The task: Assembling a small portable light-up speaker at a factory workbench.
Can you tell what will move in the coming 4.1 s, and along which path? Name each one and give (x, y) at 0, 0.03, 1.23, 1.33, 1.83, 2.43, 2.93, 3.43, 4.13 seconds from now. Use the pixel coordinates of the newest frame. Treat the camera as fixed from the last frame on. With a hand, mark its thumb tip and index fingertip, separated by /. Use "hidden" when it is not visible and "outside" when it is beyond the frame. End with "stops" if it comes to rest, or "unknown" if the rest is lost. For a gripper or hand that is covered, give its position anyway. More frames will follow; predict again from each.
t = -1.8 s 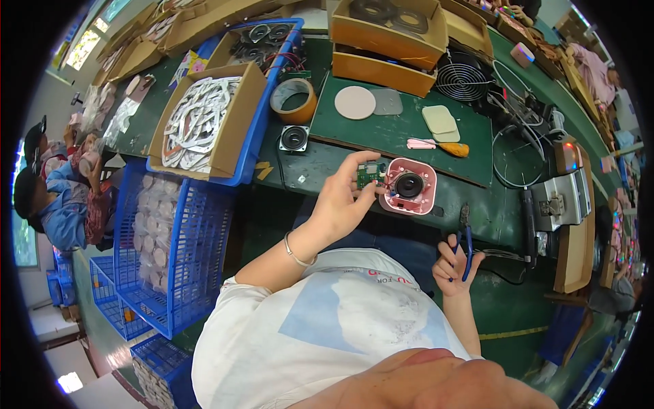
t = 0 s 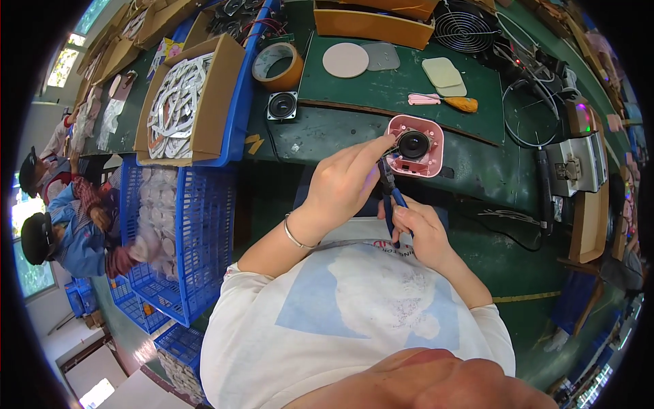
pink speaker housing: (415, 146) (415, 146) (415, 146) (415, 146) (401, 142) (402, 140) (405, 143) (442, 63) (419, 47)
blue-handled cutting pliers: (390, 194) (391, 195) (503, 134) (500, 132) (505, 140) stops
green circuit board: (382, 158) (383, 159) (366, 122) (368, 121) (368, 74) (243, 6) hidden hidden hidden
black round speaker driver: (413, 144) (413, 144) (413, 144) (413, 144) (401, 120) hidden hidden hidden hidden
blue battery with wires: hidden hidden hidden hidden (403, 151) (403, 147) (404, 150) (439, 70) (416, 51)
left hand: (373, 162)/(392, 140) (373, 161)/(392, 140) (376, 127)/(377, 105) (378, 127)/(378, 105) (360, 71)/(384, 51) outside (372, 49)/(363, 32) (402, 37)/(416, 30) (404, 55)/(397, 20)
right hand: (399, 207)/(382, 215) (399, 207)/(381, 216) (497, 148)/(502, 148) (502, 137)/(512, 133) (391, 171)/(418, 111) (385, 162)/(420, 109) (390, 167)/(422, 111) (422, 95)/(441, 48) (416, 91)/(451, 35)

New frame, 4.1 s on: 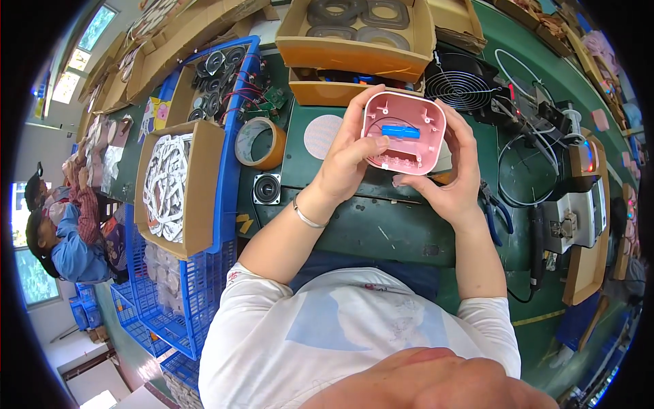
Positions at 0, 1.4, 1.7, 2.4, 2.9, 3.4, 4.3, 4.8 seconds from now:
pink speaker housing: (403, 133) (412, 152) (400, 250) (409, 238) (413, 238) (411, 231) (397, 239) (403, 251)
blue-handled cutting pliers: (495, 210) (489, 206) (493, 209) (478, 242) (474, 246) (471, 246) (423, 257) (423, 252)
blue battery with wires: (401, 132) (408, 156) (391, 250) (399, 240) (402, 243) (398, 241) (390, 239) (397, 248)
left hand: (385, 144)/(382, 87) (391, 146)/(395, 106) (386, 240)/(388, 218) (401, 274)/(400, 224) (413, 267)/(402, 229) (412, 252)/(407, 240) (387, 243)/(385, 235) (395, 250)/(398, 252)
right hand: (399, 177)/(441, 110) (485, 219)/(506, 204) (489, 220)/(503, 212) (499, 252)/(502, 241) (519, 232)/(523, 214) (509, 229)/(497, 227) (454, 269)/(456, 263) (451, 260)/(452, 250)

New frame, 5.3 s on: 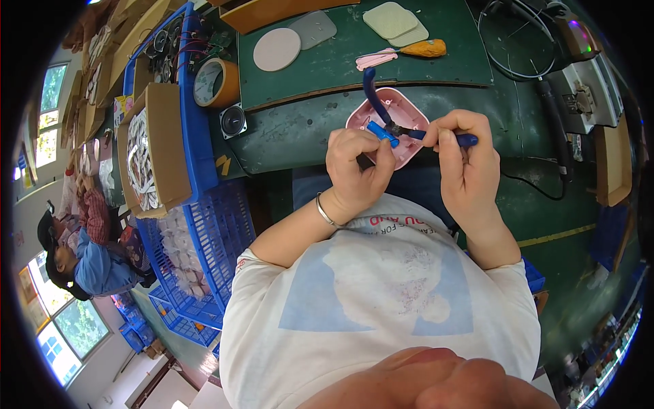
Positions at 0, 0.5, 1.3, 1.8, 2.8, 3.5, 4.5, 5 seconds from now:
blue-handled cutting pliers: (405, 126) (405, 125) (388, 125) (398, 128) (409, 114) (411, 115) (398, 120) (383, 116)
blue battery with wires: (383, 134) (387, 137) (387, 140) (379, 136) (385, 124) (385, 121) (378, 134) hidden
left hand: (386, 140)/(373, 143) (377, 115)/(367, 96) (373, 123)/(363, 94) (396, 183)/(374, 156) (412, 163)/(398, 135) (408, 150)/(395, 121) (415, 159)/(401, 122) (403, 148)/(393, 130)
right hand: (445, 132)/(441, 121) (447, 136)/(440, 128) (390, 103)/(355, 87) (403, 86)/(398, 114) (429, 79)/(430, 81) (434, 98)/(430, 99) (410, 138)/(362, 58) (407, 90)/(354, 61)

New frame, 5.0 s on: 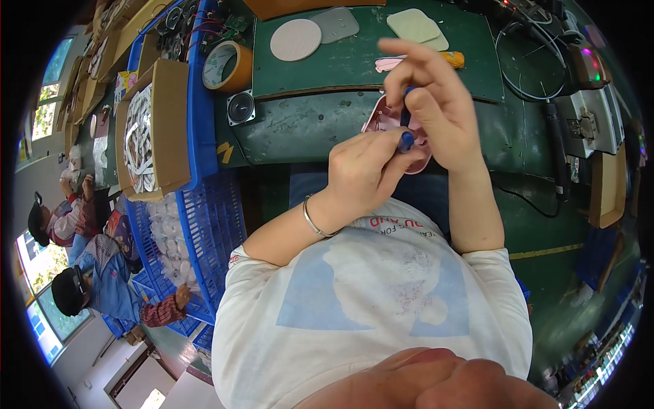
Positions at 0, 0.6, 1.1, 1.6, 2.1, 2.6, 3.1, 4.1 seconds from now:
pink speaker housing: (396, 133) (397, 122) (403, 127) (402, 124) (410, 144) (414, 152) (414, 151) (403, 131)
blue-handled cutting pliers: (407, 120) (427, 104) (419, 102) (430, 138) (392, 196) (392, 202) (398, 201) (467, 122)
blue battery with wires: hidden hidden (398, 131) (397, 136) (405, 145) (410, 151) (411, 152) (396, 139)
left hand: (414, 153)/(407, 135) (416, 143)/(414, 123) (393, 131)/(384, 102) (398, 139)/(404, 110) (394, 178)/(389, 165) (397, 189)/(394, 169) (404, 183)/(433, 132) (408, 161)/(398, 146)
right hand: (438, 98)/(380, 61) (399, 99)/(423, 77) (475, 81)/(459, 73) (465, 141)/(463, 135) (389, 253)/(415, 232) (373, 254)/(355, 231) (365, 264)/(378, 244) (511, 119)/(510, 85)

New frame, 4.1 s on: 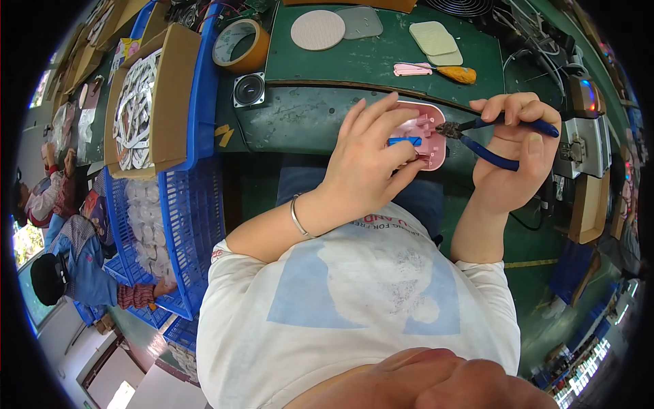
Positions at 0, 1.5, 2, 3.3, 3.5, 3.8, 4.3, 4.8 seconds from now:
blue-handled cutting pliers: (484, 136) (441, 155) (442, 160) (440, 170) (439, 173) (439, 172) (514, 141) (495, 130)
blue battery with wires: (405, 142) hidden hidden hidden hidden hidden (413, 125) (410, 124)
left hand: (414, 165)/(407, 149) (418, 146)/(432, 112) (417, 153)/(434, 117) (419, 153)/(434, 131) (416, 154)/(429, 132) (416, 157)/(429, 130) (423, 151)/(441, 101) (398, 127)/(396, 103)
right hand: (525, 139)/(525, 109) (417, 159)/(456, 146) (417, 191)/(457, 179) (422, 202)/(455, 196) (428, 200)/(458, 199) (437, 200)/(455, 195) (537, 178)/(535, 180) (469, 152)/(489, 146)

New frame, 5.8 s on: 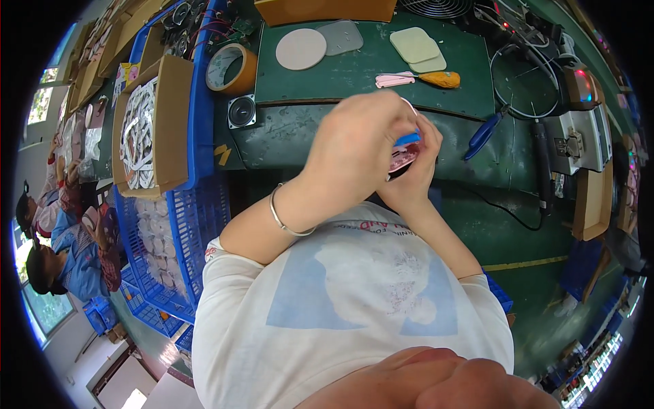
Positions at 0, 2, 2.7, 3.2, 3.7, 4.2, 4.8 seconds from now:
blue battery with wires: (406, 139) (370, 160) (407, 149) (414, 185) (242, 99) hidden hidden
left hand: (403, 128)/(396, 123) (340, 139)/(362, 124) (404, 188)/(392, 149) (409, 209)/(423, 171) (239, 114)/(240, 72) (116, 64)/(114, 57) (419, 180)/(422, 140)
right hand: (362, 159)/(418, 115) (393, 155)/(379, 149) (398, 152)/(400, 157) (418, 181)/(426, 203) (460, 120)/(448, 120) (427, 124)/(423, 118) (493, 115)/(483, 105)

